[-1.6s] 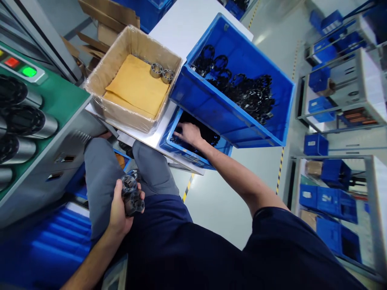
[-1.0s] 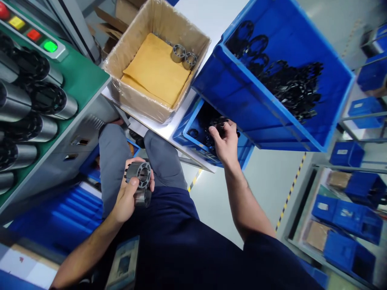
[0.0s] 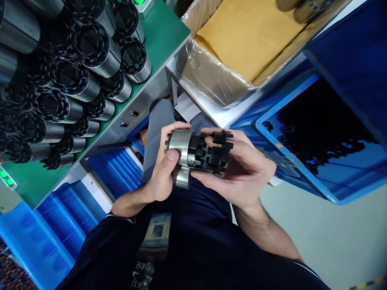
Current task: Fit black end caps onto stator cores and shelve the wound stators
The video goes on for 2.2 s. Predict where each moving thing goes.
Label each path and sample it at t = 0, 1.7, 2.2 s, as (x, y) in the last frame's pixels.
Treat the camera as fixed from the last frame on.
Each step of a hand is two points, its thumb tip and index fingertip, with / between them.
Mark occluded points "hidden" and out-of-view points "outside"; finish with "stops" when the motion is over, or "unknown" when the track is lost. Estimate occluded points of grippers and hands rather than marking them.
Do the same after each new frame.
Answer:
pair of steel stator cores: (181, 155) (185, 158) (177, 141)
bunch of black end caps: (212, 152) (213, 158) (191, 162)
left hand: (175, 146)/(187, 128) (175, 139)/(192, 128) (152, 113)/(179, 109)
right hand: (185, 173)/(207, 144) (199, 178)/(209, 157) (190, 175)/(195, 156)

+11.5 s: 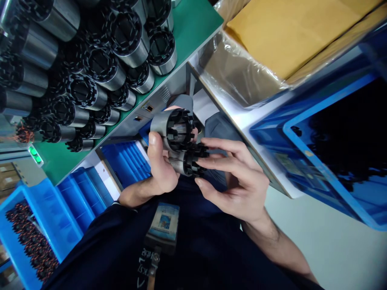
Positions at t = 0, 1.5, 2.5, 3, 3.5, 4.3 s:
pair of steel stator cores: (174, 141) (199, 164) (197, 163) (212, 158) (195, 143) hidden
bunch of black end caps: hidden hidden (346, 135) (270, 147) (263, 169) (237, 154)
left hand: (135, 123)/(188, 106) (193, 139)/(216, 152) (190, 143)/(209, 156) (241, 192)/(227, 150) (210, 168)/(208, 145) unknown
right hand: (195, 176)/(195, 162) (244, 162)/(252, 139) (327, 137)/(325, 126) (230, 160)/(262, 151) (214, 182)/(249, 177) (200, 175)/(218, 148)

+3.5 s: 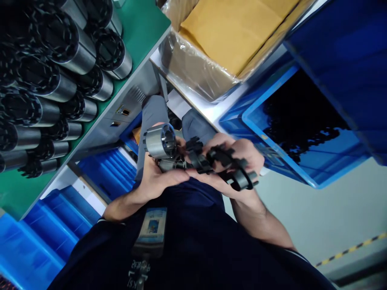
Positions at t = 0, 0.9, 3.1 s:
bunch of black end caps: (221, 164) (199, 153) (184, 159)
right hand: (183, 183)/(211, 173) (171, 178)/(181, 150) (179, 180)/(181, 169)

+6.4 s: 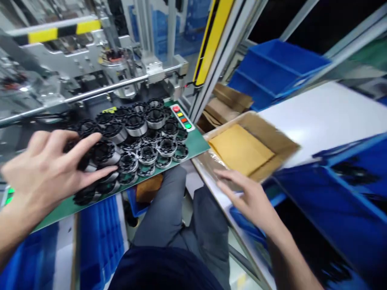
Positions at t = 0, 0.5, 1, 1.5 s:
yellow paper sheet: (241, 150) (241, 151) (238, 159) (256, 216)
right hand: (218, 183)/(213, 172) (223, 146)/(218, 138) (240, 140)/(236, 138) (240, 255)/(234, 259)

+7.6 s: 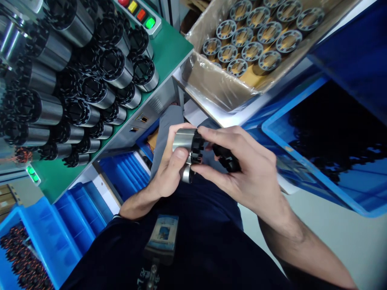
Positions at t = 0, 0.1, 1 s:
pair of steel stator cores: (184, 153) (180, 149) (163, 149)
bunch of black end caps: (219, 153) (227, 155) (184, 166)
left hand: (181, 141)/(195, 127) (162, 132)/(185, 124) (107, 151)/(163, 124)
right hand: (198, 165)/(199, 133) (216, 165)/(201, 136) (178, 182)/(188, 158)

